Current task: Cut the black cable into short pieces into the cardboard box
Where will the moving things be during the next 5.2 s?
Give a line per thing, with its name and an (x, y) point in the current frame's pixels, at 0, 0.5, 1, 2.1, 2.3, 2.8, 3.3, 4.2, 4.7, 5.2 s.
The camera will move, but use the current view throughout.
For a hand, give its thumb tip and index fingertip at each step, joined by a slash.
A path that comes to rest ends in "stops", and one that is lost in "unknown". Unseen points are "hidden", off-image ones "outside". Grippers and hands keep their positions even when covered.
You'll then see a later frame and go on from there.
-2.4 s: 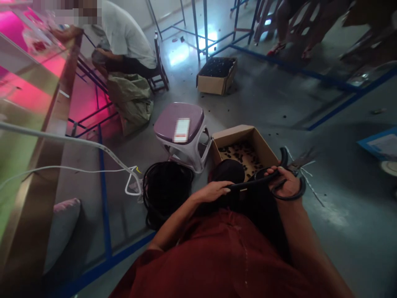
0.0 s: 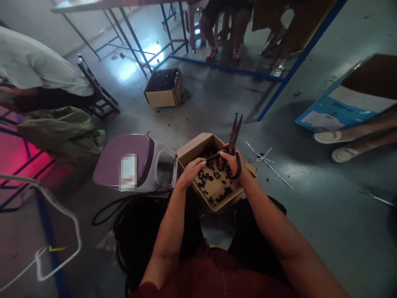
large black scissors: (231, 149) (228, 151) (218, 160) (224, 171) (223, 170) (223, 170) (223, 171) (221, 173) (222, 171) (223, 170)
long black cable: (211, 158) (212, 160) (195, 151) (207, 154) stops
left hand: (206, 163)/(209, 163) (211, 163)/(214, 163) (197, 155)/(199, 150) (207, 159)/(209, 155) (206, 159)/(208, 154) (206, 161)/(209, 157) (207, 161)/(209, 162) (205, 163)/(204, 168) stops
right hand: (221, 153)/(224, 147) (219, 154)/(223, 148) (213, 163)/(214, 158) (219, 175)/(220, 169) (219, 174)/(220, 168) (219, 175)/(220, 170) (222, 176)/(220, 172) (221, 179)/(220, 176) (224, 176)/(221, 173) (224, 175)/(222, 171)

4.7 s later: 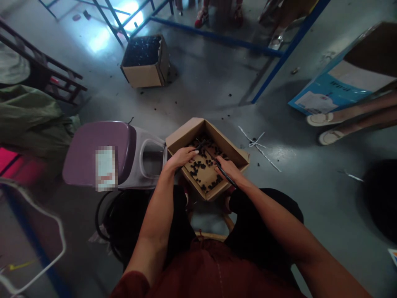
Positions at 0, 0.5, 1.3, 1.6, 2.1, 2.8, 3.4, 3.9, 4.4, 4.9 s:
large black scissors: (215, 162) (216, 161) (215, 163) (214, 163) (213, 165) (213, 166) (212, 168) (213, 169) (219, 153) (221, 149)
long black cable: (198, 148) (198, 148) (198, 153) (197, 153) (197, 155) (196, 156) (195, 157) (194, 157) (196, 145) (201, 153)
left hand: (198, 152)/(196, 158) (198, 152)/(195, 158) (196, 159)/(199, 158) (196, 158)/(196, 162) (195, 160)/(191, 166) (195, 160)/(191, 166) (195, 161)/(190, 167) (194, 159)/(188, 165) (196, 149)/(198, 152) (203, 158)/(206, 154)
right hand: (217, 167)/(214, 164) (217, 166)/(214, 162) (215, 169)/(214, 166) (215, 169)/(214, 166) (214, 171)/(213, 168) (213, 171)/(212, 169) (214, 172)/(211, 170) (213, 174)/(212, 171) (215, 159)/(214, 156) (212, 155)/(215, 150)

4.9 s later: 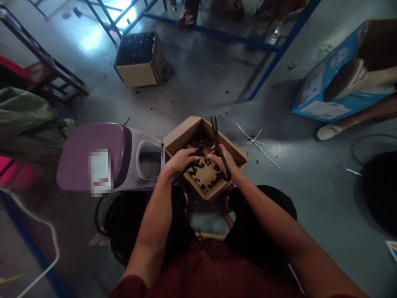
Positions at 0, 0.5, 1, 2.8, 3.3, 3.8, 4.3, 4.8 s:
large black scissors: (218, 149) (219, 144) (237, 136) (204, 156) (203, 156) (204, 156) (204, 157) (205, 162)
long black cable: (197, 154) (205, 155) (212, 148) hidden (190, 141) (192, 143) (190, 147) (190, 148)
right hand: (209, 156)/(212, 150) (209, 150)/(212, 142) (225, 138)/(231, 135) (198, 163)/(200, 158) (197, 164)/(198, 159) (200, 161)/(199, 160) (201, 164)/(201, 162) (202, 166)/(202, 161)

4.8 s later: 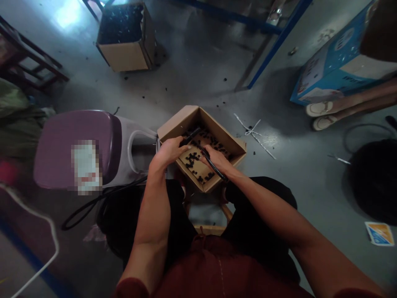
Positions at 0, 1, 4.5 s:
left hand: (189, 146)/(186, 146) (186, 143)/(187, 146) (180, 142)/(178, 145)
right hand: (202, 158)/(201, 152) (197, 157)/(198, 152) (209, 162)/(209, 159)

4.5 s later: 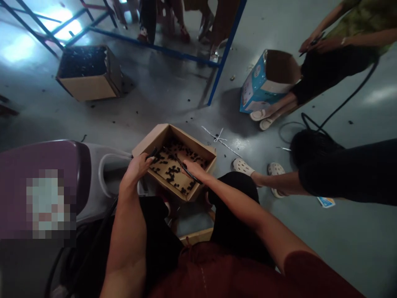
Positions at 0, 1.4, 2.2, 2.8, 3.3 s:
large black scissors: (182, 166) (190, 195) (188, 198) (188, 191) (189, 190)
long black cable: (153, 155) hidden (148, 186) (165, 183) (170, 185)
right hand: (182, 170)/(182, 167) (187, 208)/(188, 201) (186, 211)/(185, 202) (186, 202)/(185, 192) (186, 199)/(185, 190)

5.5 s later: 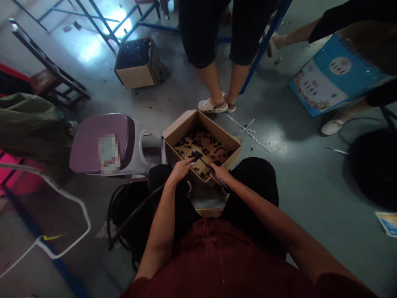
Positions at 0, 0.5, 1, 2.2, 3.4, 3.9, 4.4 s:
large black scissors: (210, 170) (211, 170) (212, 166) (214, 160) (260, 128) (253, 133) (223, 154)
long black cable: hidden (193, 160) (193, 159) (200, 178) (185, 195) (178, 200) (180, 216)
right hand: (211, 174)/(209, 171) (211, 173)/(209, 171) (210, 172)/(210, 168) (206, 171)/(207, 160) (248, 131)/(255, 124) (237, 141)/(244, 133) (216, 167)/(217, 155)

